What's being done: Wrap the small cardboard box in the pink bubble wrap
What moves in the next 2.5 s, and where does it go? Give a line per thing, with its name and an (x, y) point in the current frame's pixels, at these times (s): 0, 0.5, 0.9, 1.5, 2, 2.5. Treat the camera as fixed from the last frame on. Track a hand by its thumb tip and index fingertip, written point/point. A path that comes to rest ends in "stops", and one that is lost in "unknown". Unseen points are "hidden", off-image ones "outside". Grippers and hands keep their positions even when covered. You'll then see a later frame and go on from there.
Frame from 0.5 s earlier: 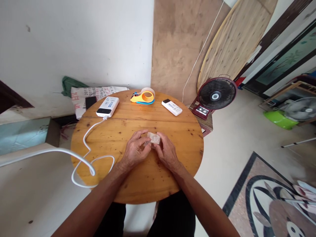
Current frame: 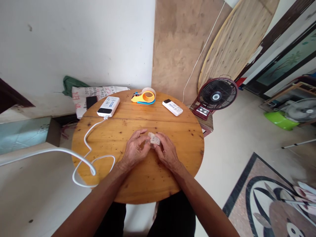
left hand: (148, 142)/(151, 139) (147, 142)/(150, 138) (146, 140)/(148, 138) (142, 139)/(145, 132) (143, 140)/(145, 132) (146, 139)/(144, 132)
right hand: (156, 145)/(155, 135) (156, 145)/(154, 137) (158, 144)/(161, 133) (164, 141)/(163, 132) (157, 137)/(155, 127) (155, 139)/(153, 129)

